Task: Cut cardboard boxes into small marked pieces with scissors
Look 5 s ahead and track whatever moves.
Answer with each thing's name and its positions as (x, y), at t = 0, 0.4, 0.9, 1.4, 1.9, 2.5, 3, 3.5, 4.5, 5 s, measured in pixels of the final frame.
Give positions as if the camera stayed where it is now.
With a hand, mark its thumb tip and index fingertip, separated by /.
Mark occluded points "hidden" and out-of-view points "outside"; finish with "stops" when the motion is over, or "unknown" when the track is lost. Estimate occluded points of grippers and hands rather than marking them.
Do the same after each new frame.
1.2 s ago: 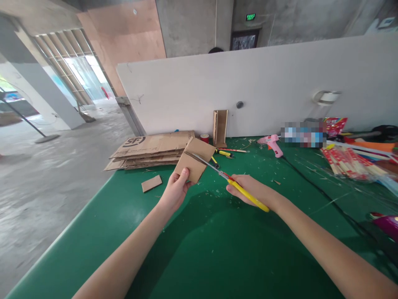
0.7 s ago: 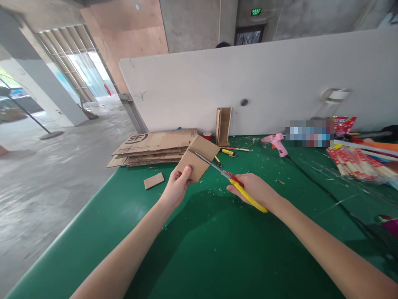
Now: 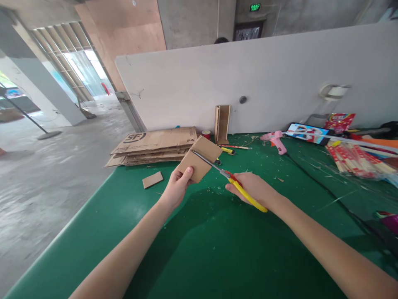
scissors with red and yellow handles: (231, 178) (230, 178) (232, 178) (231, 178) (231, 179) (249, 164) (263, 168) (268, 168) stops
small cardboard square template: (195, 168) (193, 168) (198, 169) (198, 169) (197, 168) (212, 193) (213, 197) stops
small cardboard rectangle: (208, 148) (208, 149) (213, 151) (213, 154) (212, 151) (227, 166) (227, 166) (225, 166) (189, 166) hidden
small cardboard rectangle: (152, 179) (152, 179) (152, 179) (152, 179) (152, 179) (152, 179) (152, 179) (152, 175) (188, 169) hidden
left hand: (191, 167)/(196, 164) (191, 167)/(196, 163) (196, 169)/(200, 165) (195, 169)/(199, 166) (194, 169)/(199, 166) (213, 193)/(208, 184) (191, 171)/(187, 176) (160, 177)/(155, 178) (185, 174)/(191, 157) unknown
right hand: (226, 185)/(238, 190) (225, 189)/(237, 191) (225, 187)/(237, 190) (224, 186)/(238, 192) (225, 185)/(238, 192) (244, 169)/(258, 173) (265, 166)/(273, 170) (225, 179)/(222, 170) (210, 188)/(208, 172) (297, 130)/(292, 144)

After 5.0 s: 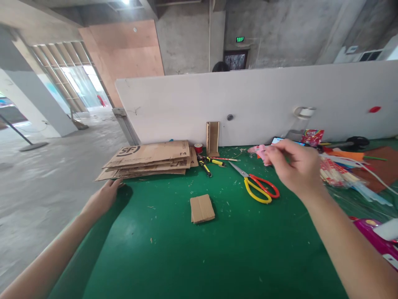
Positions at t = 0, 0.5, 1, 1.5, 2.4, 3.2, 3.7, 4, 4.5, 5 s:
scissors with red and yellow handles: (251, 180) (249, 178) (245, 180) (247, 174) (228, 193) (241, 184) (233, 191) (237, 181) (235, 183) (233, 185)
large SF Express cardboard sheet: (150, 153) (150, 153) (150, 153) (149, 151) hidden (179, 168) (157, 159) (139, 157) (95, 164) (77, 163)
right hand: (266, 149)/(265, 159) (253, 187)/(256, 188) (249, 188)/(251, 180) (242, 178)/(249, 177) (232, 197)/(232, 192) (241, 174)/(241, 192) (225, 194)/(230, 194) (231, 185)/(240, 185) (224, 186)/(232, 194) (223, 189)/(230, 195)

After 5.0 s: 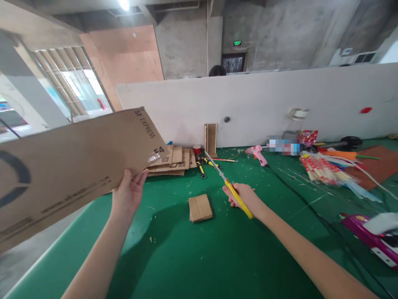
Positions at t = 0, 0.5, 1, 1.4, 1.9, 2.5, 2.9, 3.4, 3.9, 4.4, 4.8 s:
scissors with red and yellow handles: (229, 184) (225, 185) (237, 188) stops
small cardboard square template: (200, 208) (200, 208) (200, 208) (199, 207) (198, 206) (200, 205) (200, 203) (202, 200) (216, 182) stops
large SF Express cardboard sheet: (84, 164) (138, 171) (135, 170) (143, 169) (144, 169) (142, 171) (140, 173) (140, 174) (138, 190) (161, 183) (167, 188)
left hand: (132, 168)/(127, 165) (156, 175)/(155, 174) (166, 179)/(164, 175) (171, 181)/(170, 174) (176, 183)/(175, 174) (175, 182)/(174, 176) (174, 182)/(173, 177) (176, 183)/(175, 177) (196, 196)/(191, 183) (196, 196)/(200, 190) (197, 202)/(205, 210)
right hand: (221, 189)/(228, 195) (221, 192)/(229, 197) (237, 189)/(245, 188) (206, 222)/(202, 205) (203, 221)/(204, 205) (202, 220)/(205, 204) (203, 212)/(207, 203) (205, 209)/(210, 193) (214, 185)/(221, 175) (220, 179)/(221, 178) (218, 183)/(218, 180)

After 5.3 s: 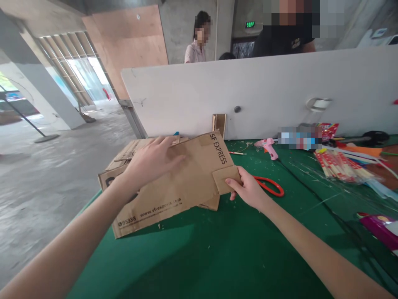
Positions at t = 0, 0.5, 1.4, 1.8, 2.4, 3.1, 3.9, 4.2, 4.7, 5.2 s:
small cardboard square template: (226, 179) (222, 187) (220, 187) (209, 163) (203, 171) (181, 165) (205, 167) (204, 169) (198, 180) (197, 179)
large SF Express cardboard sheet: (171, 183) (167, 200) (167, 222) (186, 223) (244, 221) (210, 146) (238, 151) (247, 143) (235, 134) (223, 135)
left hand: (183, 155)/(177, 143) (181, 159)/(175, 166) (183, 173)/(178, 180) (189, 173)/(184, 182) (199, 169)/(200, 166) (183, 170)/(178, 172) (194, 179)/(196, 183) (199, 183)/(195, 189) (195, 180)/(195, 176) (193, 180)/(195, 178)
right hand: (226, 179)/(226, 173) (222, 185)/(219, 177) (219, 183)/(218, 177) (207, 160)/(206, 151) (198, 173)/(188, 160) (192, 182)/(195, 191) (215, 165)/(218, 161) (215, 165)/(219, 158) (207, 170)/(208, 162) (202, 179)/(200, 174)

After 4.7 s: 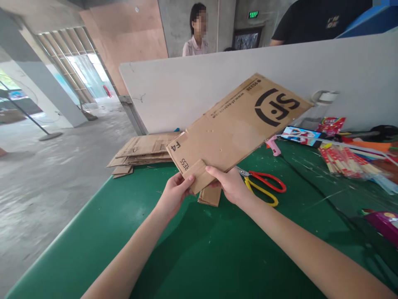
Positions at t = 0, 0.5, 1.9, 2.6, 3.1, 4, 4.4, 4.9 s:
scissors with red and yellow handles: (254, 179) (254, 179) (249, 178) (247, 171) (234, 177) stops
small cardboard square template: (198, 176) (197, 175) (183, 164) (174, 149) (188, 139) (201, 143) stops
large SF Express cardboard sheet: (236, 129) (224, 129) (166, 120) (152, 126) (161, 122) (171, 122) (169, 121) (172, 124)
left hand: (195, 176)/(195, 172) (193, 176)/(195, 174) (183, 170)/(179, 163) (172, 155)/(169, 151) (187, 145)/(184, 142) (200, 148)/(196, 145) stops
right hand: (207, 166)/(209, 158) (202, 175)/(200, 170) (257, 186)/(258, 184) (243, 178)/(253, 182) (228, 181)/(232, 185) (229, 179)/(238, 185) (228, 180)/(237, 188) (229, 181)/(236, 190)

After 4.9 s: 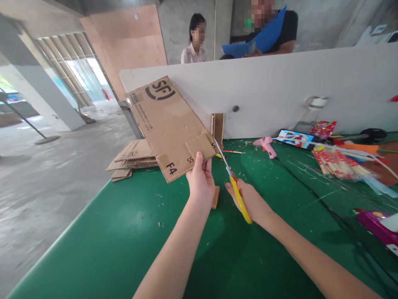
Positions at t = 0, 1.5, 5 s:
scissors with red and yellow handles: (233, 180) (236, 184) (240, 190)
small cardboard square template: (200, 149) (187, 155) (190, 162)
large SF Express cardboard sheet: (171, 129) (163, 130) (176, 141)
left hand: (200, 153)/(195, 151) (186, 160)/(182, 156) (187, 168)/(181, 161)
right hand: (226, 183)/(234, 192) (231, 193)/(247, 192) unknown

